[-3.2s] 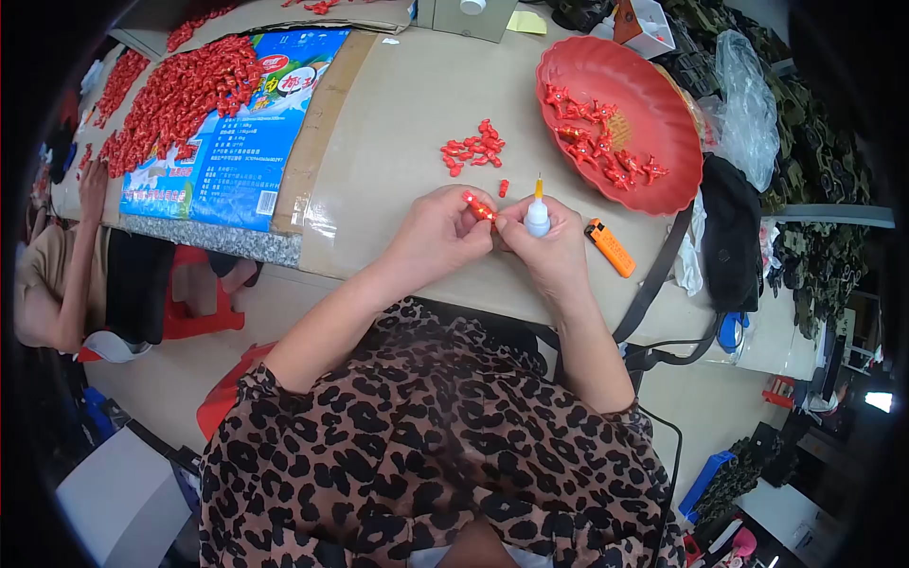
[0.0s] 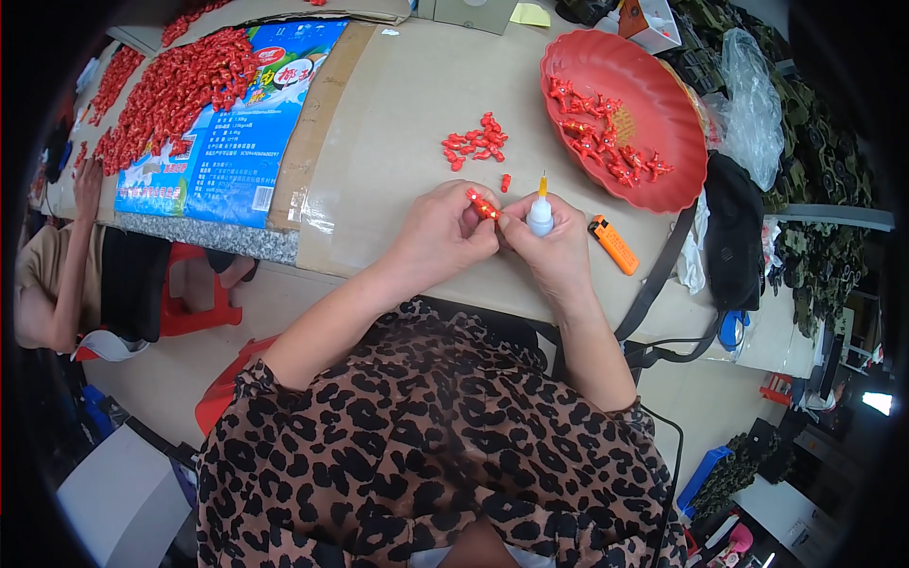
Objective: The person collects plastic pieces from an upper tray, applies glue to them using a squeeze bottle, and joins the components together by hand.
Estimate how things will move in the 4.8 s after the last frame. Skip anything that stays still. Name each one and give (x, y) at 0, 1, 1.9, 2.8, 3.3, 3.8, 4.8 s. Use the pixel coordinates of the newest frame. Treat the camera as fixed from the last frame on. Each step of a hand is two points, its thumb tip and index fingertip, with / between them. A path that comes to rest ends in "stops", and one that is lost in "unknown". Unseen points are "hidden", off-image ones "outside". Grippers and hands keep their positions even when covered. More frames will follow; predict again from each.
white squeeze glue bottle with yellow nozzle: hidden (539, 213) (540, 204) (551, 223) (555, 223) (553, 223) (541, 213)
left hand: (486, 227)/(493, 210) (489, 227)/(498, 207) (491, 211)/(498, 207) (490, 195)/(510, 210) (496, 200)/(509, 219) (492, 201)/(509, 211) (492, 223)/(504, 213)

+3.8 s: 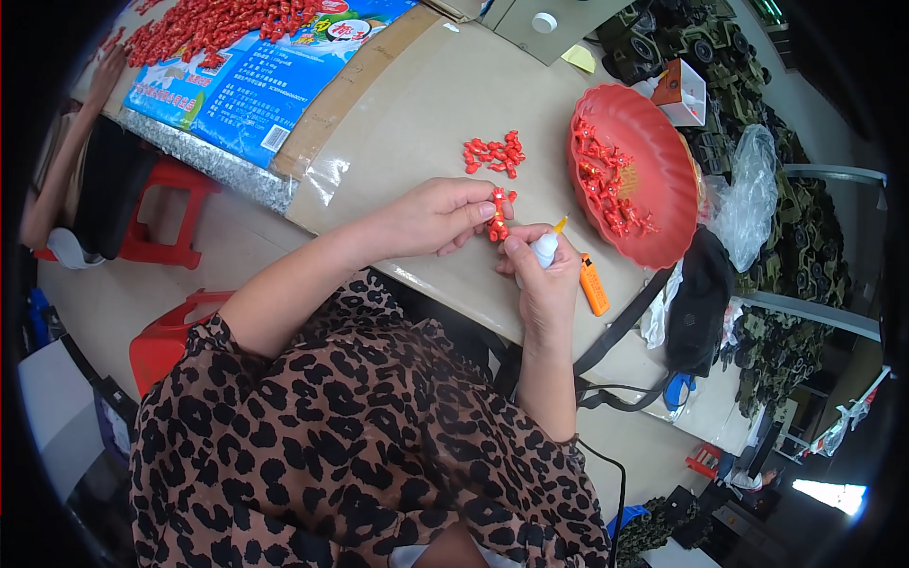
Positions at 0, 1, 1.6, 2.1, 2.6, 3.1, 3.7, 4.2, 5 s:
white squeeze glue bottle with yellow nozzle: (544, 248) (534, 237) (566, 249) (562, 247) (555, 236) (575, 234) (563, 245) (557, 262) (549, 263)
red plastic figurine: (498, 217) (485, 216) (610, 164) hidden hidden hidden hidden hidden hidden
left hand: (495, 212)/(506, 226) (488, 232)/(501, 226) (596, 166)/(588, 148) outside (409, 9)/(402, 11) (487, 225)/(482, 199) (481, 225)/(485, 203) unknown
right hand: (508, 242)/(510, 236) (501, 231)/(504, 235) (569, 247)/(572, 226) (575, 246)/(566, 220) (567, 236)/(575, 219) (596, 241)/(586, 227) (584, 249)/(575, 234) (554, 264)/(568, 252) (541, 262)/(559, 251)

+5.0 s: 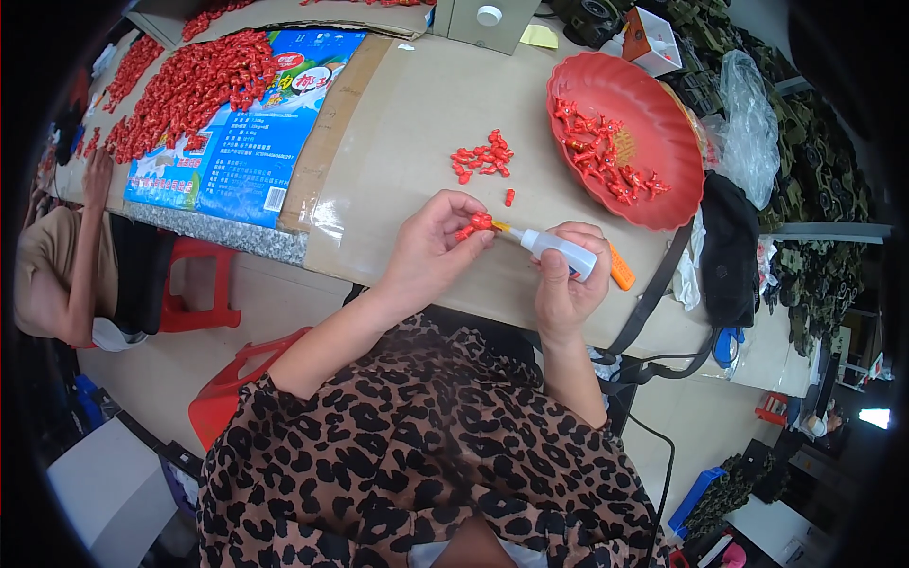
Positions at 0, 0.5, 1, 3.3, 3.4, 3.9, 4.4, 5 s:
white squeeze glue bottle with yellow nozzle: (560, 251) (563, 253) (573, 228) (573, 235) (570, 238) (567, 239) (563, 240) (576, 227)
red plastic figurine: (476, 224) (475, 223) (482, 212) (483, 207) (477, 205) (475, 215) stops
left hand: (488, 234)/(484, 213) (488, 232)/(481, 210) (476, 215)/(481, 200) (476, 211)/(491, 189) (471, 216)/(482, 187) (476, 223)/(483, 202) unknown
right hand: (550, 253)/(567, 237) (554, 252)/(570, 239) (597, 227)/(586, 216) (603, 229)/(583, 222) (597, 232)/(580, 227) (582, 234)/(572, 226) (569, 232)/(569, 225) (592, 224)/(585, 217)

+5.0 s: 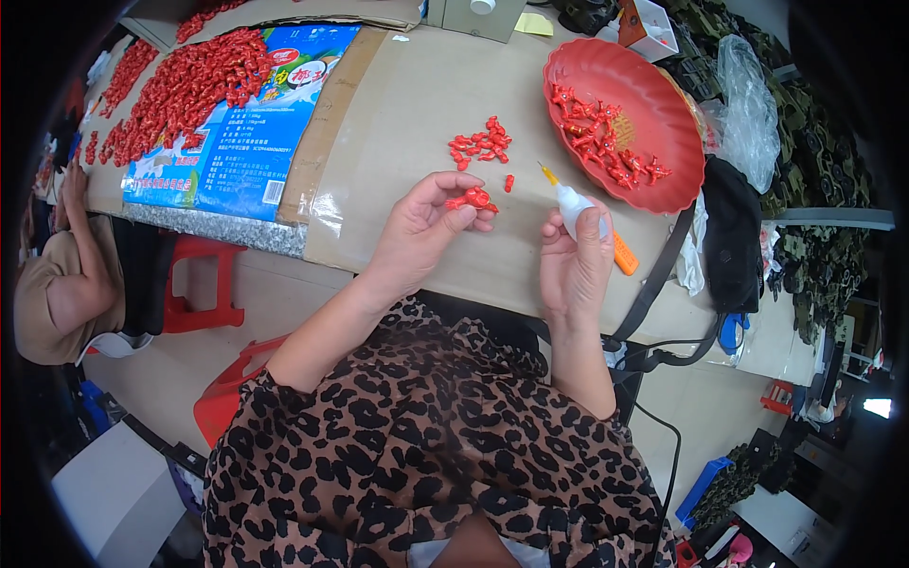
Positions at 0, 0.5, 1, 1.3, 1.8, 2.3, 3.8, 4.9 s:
white squeeze glue bottle with yellow nozzle: (577, 212) (559, 237) (558, 237) (568, 231) (566, 216) (566, 198) (567, 222) (552, 249)
red plastic figurine: (473, 200) (470, 199) (470, 198) (470, 197) (472, 201) (471, 210) (483, 210) (489, 225)
small red plastic limb piece: (508, 183) (508, 183) (508, 183) (508, 183) (508, 183) (508, 183) (530, 212) (507, 234)
right hand: (593, 208)/(586, 201) (546, 232)/(565, 228) (539, 233)/(563, 228) (545, 229)/(568, 218) (571, 212)/(570, 194) (539, 189)/(549, 193) (544, 214)/(540, 210) (519, 237)/(520, 238)

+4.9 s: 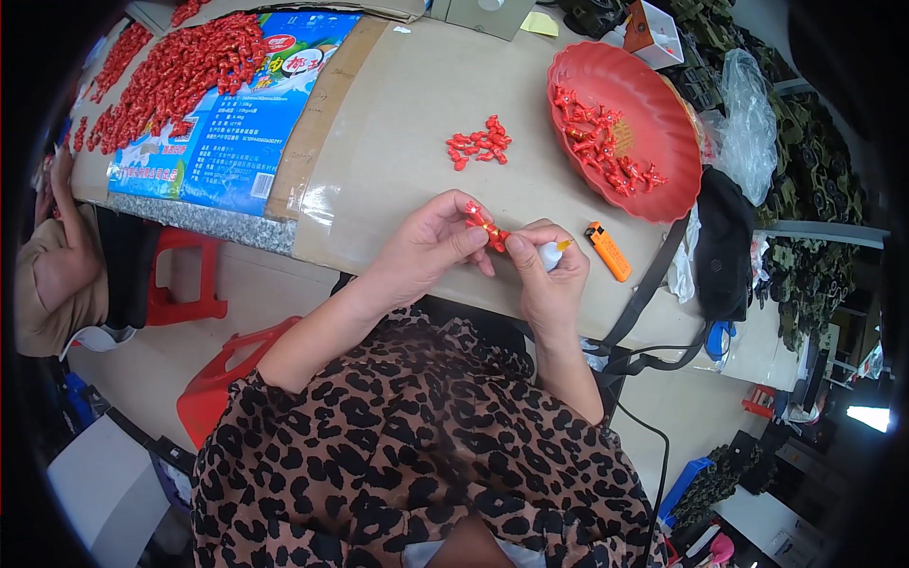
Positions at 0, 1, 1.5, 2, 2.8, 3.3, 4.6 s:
white squeeze glue bottle with yellow nozzle: (548, 254) (553, 242) (544, 258) (542, 260) (543, 228) (537, 224) (544, 227)
left hand: (484, 231)/(490, 225) (490, 238)/(493, 228) (487, 243)/(506, 240) (487, 246)/(504, 239) (492, 233)/(502, 231) (487, 233)/(495, 232) (489, 238)/(502, 228)
right hand: (515, 241)/(517, 242) (516, 242)/(513, 237) (507, 249)/(509, 247) (502, 250)/(506, 249) (507, 231)/(508, 232) stops

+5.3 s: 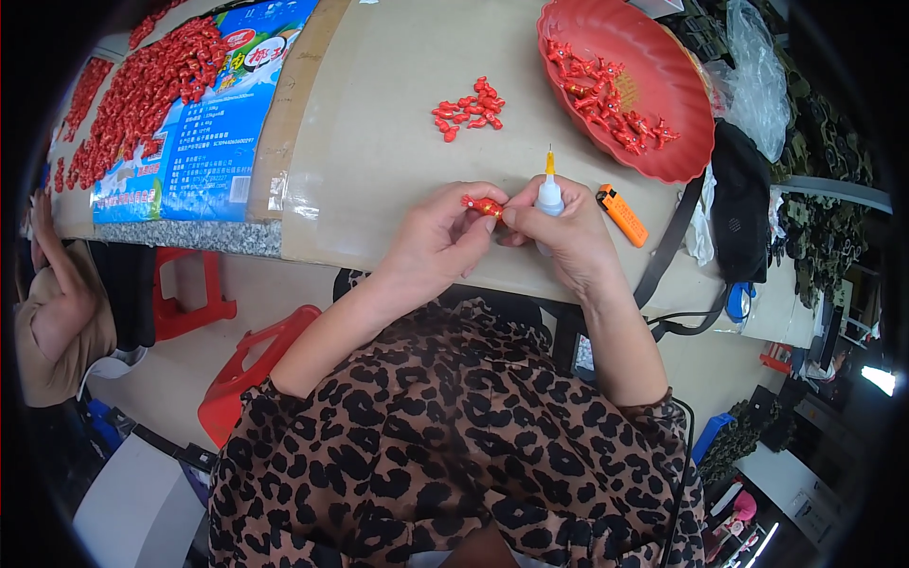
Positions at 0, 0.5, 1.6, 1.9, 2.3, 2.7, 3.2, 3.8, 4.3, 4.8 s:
red plastic figurine: (483, 206) (486, 193) (487, 190) (486, 190) (483, 191) (490, 203) (487, 206) (498, 194) stops
left hand: (491, 225)/(505, 204) (498, 206)/(505, 206) (500, 204)/(502, 213) (498, 206)/(503, 212) (497, 212)/(500, 212) (500, 220)/(510, 194) (497, 222)/(509, 199) (487, 191)/(500, 190) (497, 197)/(512, 197) (503, 208)/(512, 203)

